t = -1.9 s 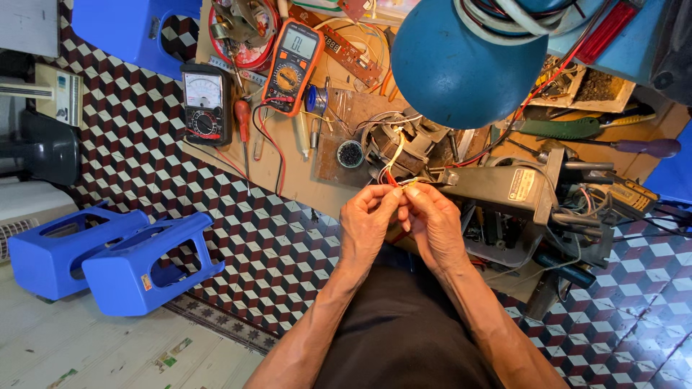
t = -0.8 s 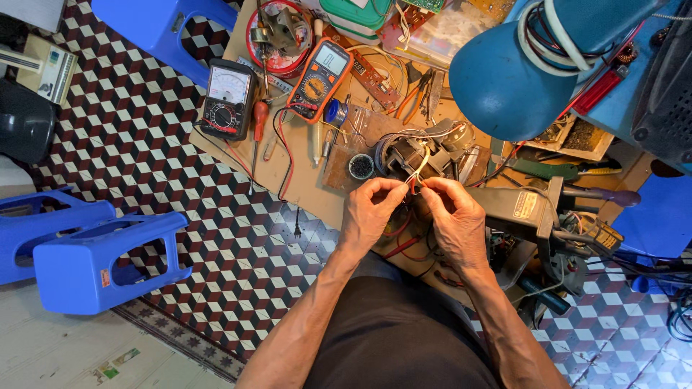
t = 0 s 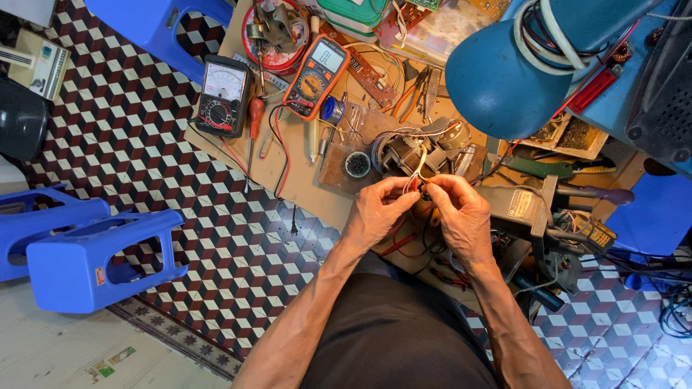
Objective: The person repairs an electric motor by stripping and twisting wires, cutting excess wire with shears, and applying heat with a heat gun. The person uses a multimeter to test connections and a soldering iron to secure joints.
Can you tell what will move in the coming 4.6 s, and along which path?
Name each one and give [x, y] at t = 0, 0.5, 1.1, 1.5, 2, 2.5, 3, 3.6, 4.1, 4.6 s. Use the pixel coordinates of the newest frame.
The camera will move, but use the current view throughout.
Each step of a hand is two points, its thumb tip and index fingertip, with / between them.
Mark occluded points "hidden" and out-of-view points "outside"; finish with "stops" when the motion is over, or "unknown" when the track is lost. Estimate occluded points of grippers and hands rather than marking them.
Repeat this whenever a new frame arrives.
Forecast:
bundle of red, white and yellow motor wires: [415, 178] [412, 174] [406, 175] [404, 175] [405, 174] [406, 174] [406, 176] [399, 183] stops
left hand: [415, 196]/[416, 182] [416, 183]/[413, 182] [406, 179]/[401, 180] [406, 181]/[401, 182] [405, 179]/[404, 181] [402, 177]/[408, 182] [400, 177]/[407, 183] [393, 182]/[396, 185] stops
right hand: [430, 188]/[430, 182] [430, 199]/[429, 179] [422, 197]/[422, 187] [423, 194]/[422, 187] [425, 190]/[423, 185] [426, 188]/[424, 184] [426, 189]/[423, 184] [424, 199]/[411, 198] [413, 202]/[404, 201] [408, 206]/[401, 211]

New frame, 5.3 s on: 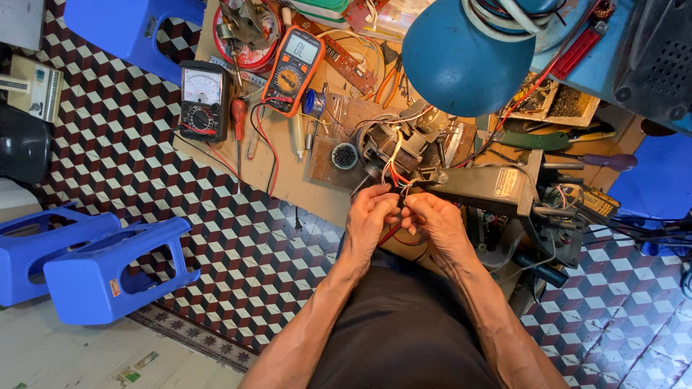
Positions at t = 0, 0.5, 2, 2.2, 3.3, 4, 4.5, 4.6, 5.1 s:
bundle of red, white and yellow motor wires: [394, 173] [396, 173] [399, 170] [399, 170] [405, 167] [411, 163] [407, 158] [409, 159] [430, 155]
left hand: [389, 198]/[389, 188] [404, 195]/[410, 195] [407, 192]/[408, 189] [399, 190]/[402, 188] [410, 187]/[415, 185] [420, 181]/[417, 181] [415, 182]/[411, 179] [416, 183]/[413, 180] [418, 182]/[417, 180]
right hand: [413, 198]/[406, 204] [418, 200]/[410, 205] [412, 198]/[410, 198] [413, 198]/[409, 200] [440, 181]/[431, 181] [444, 179]/[441, 177] [415, 169]/[416, 159] [420, 167]/[419, 163] [444, 159]/[434, 168]

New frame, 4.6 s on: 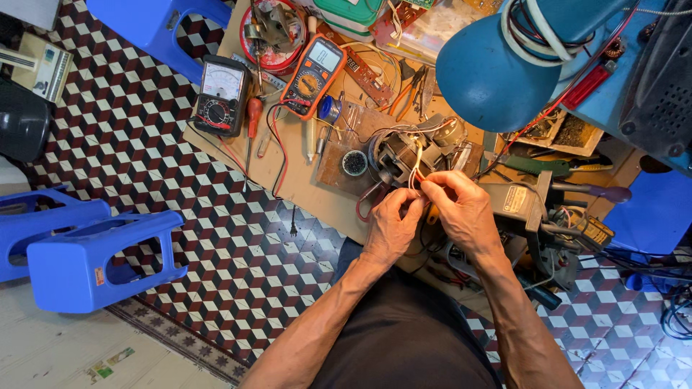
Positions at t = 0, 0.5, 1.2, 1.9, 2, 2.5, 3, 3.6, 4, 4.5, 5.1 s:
bundle of red, white and yellow motor wires: [416, 176] [436, 174] [438, 174] [441, 172] [441, 172] [437, 173] [439, 174] [438, 175] [453, 189] [472, 202] [468, 190]
left hand: [421, 200]/[417, 197] [423, 200]/[422, 197] [426, 196]/[426, 192] [422, 190]/[423, 191] [421, 191]/[423, 192] [429, 191]/[429, 185] [435, 180]/[439, 182] [420, 181]/[422, 176] [425, 190]/[426, 187] [446, 201]/[450, 198] [477, 205]/[478, 204]
right hand: [427, 185]/[425, 181] [449, 180]/[439, 187] [457, 180]/[445, 183] [454, 182]/[450, 180] [454, 182]/[451, 180] [453, 185]/[446, 186] [455, 183]/[446, 185] [449, 181]/[444, 181] [460, 195]/[454, 190] [474, 230]/[477, 225] [458, 231]/[449, 230]

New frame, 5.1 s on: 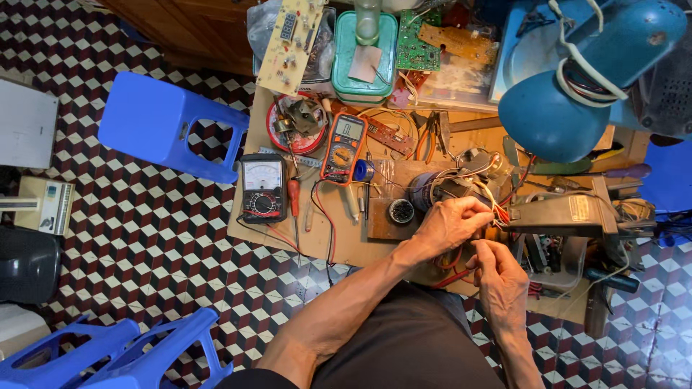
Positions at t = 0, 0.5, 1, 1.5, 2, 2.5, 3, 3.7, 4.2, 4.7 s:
bundle of red, white and yellow motor wires: [498, 212] [501, 227] stops
thin red heat-shrink tube: hidden hidden hidden hidden outside outside outside outside [351, 121] [336, 241]
left hand: [490, 216]/[488, 215] [413, 227]/[407, 235] [402, 175]/[409, 170] [394, 190]/[406, 174] [431, 91]/[424, 96] outside/[378, 9] outside outside outside [334, 246]/[337, 229]
right hand: [482, 244]/[472, 246] [465, 266]/[457, 277] [451, 298]/[448, 299] [435, 314]/[435, 314] unknown

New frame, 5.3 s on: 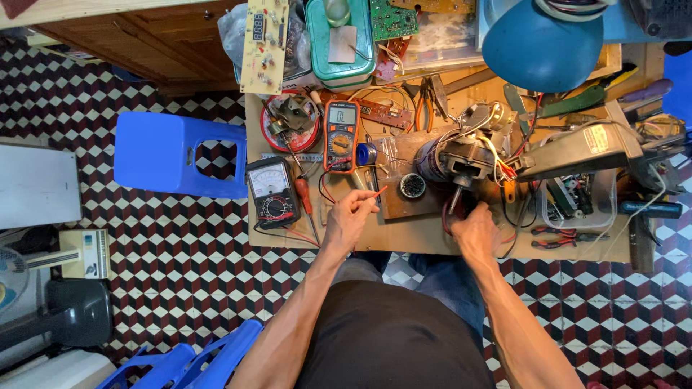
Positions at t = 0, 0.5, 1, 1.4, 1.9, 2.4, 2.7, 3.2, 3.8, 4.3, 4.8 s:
red-handled scissors: [460, 205] [452, 288] [412, 246] [415, 247] [419, 247] [410, 247] [409, 251] [423, 259] [422, 253] [422, 243] [417, 245]
thin red heat-shrink tube: [376, 194] [387, 198] [395, 203] [394, 204] [403, 206] [388, 208] hidden hidden hidden [393, 202] [395, 197]
left hand: [372, 201]/[374, 197] [382, 200]/[384, 202] [390, 208]/[392, 208] [390, 210]/[390, 209] [397, 211]/[396, 209] [389, 211]/[383, 202] [398, 209]/[396, 205] [402, 189]/[400, 192] [379, 220]/[385, 222] [389, 211]/[395, 202] [388, 202]/[391, 202]
right hand: [452, 214]/[476, 206] [453, 315]/[455, 307] [406, 264]/[431, 269] [408, 266]/[435, 278] [415, 271]/[439, 268] [408, 268]/[435, 272] [406, 269]/[435, 274] [418, 276]/[443, 287] [415, 271]/[439, 281] [413, 260]/[435, 264] [409, 261]/[432, 260]

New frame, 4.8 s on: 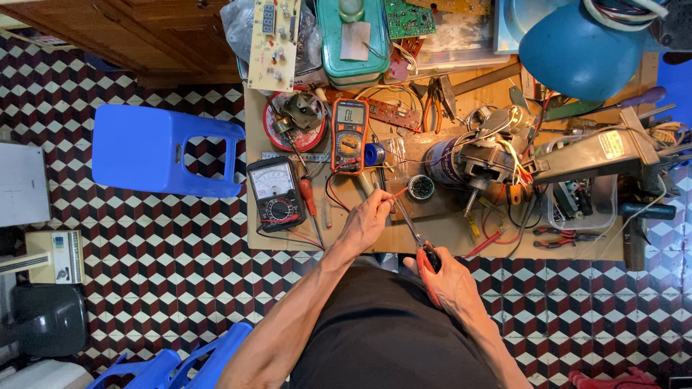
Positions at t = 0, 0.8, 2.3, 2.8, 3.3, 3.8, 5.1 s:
red-handled scissors: [421, 244] [419, 242] [423, 242] [394, 194] stops
thin red heat-shrink tube: [395, 196] [394, 197] [385, 142] [400, 140] hidden hidden [379, 123]
left hand: [388, 201]/[390, 200] [388, 201]/[391, 205] [381, 126]/[391, 133] [400, 131]/[401, 121] [400, 152]/[398, 153] [396, 154]/[401, 156] [402, 223]/[403, 202]
right hand: [410, 259]/[430, 258] [409, 260]/[433, 265] [412, 259]/[436, 262] [381, 243]/[395, 216] [425, 290]/[436, 275] [426, 281]/[436, 270] [429, 257]/[424, 254]

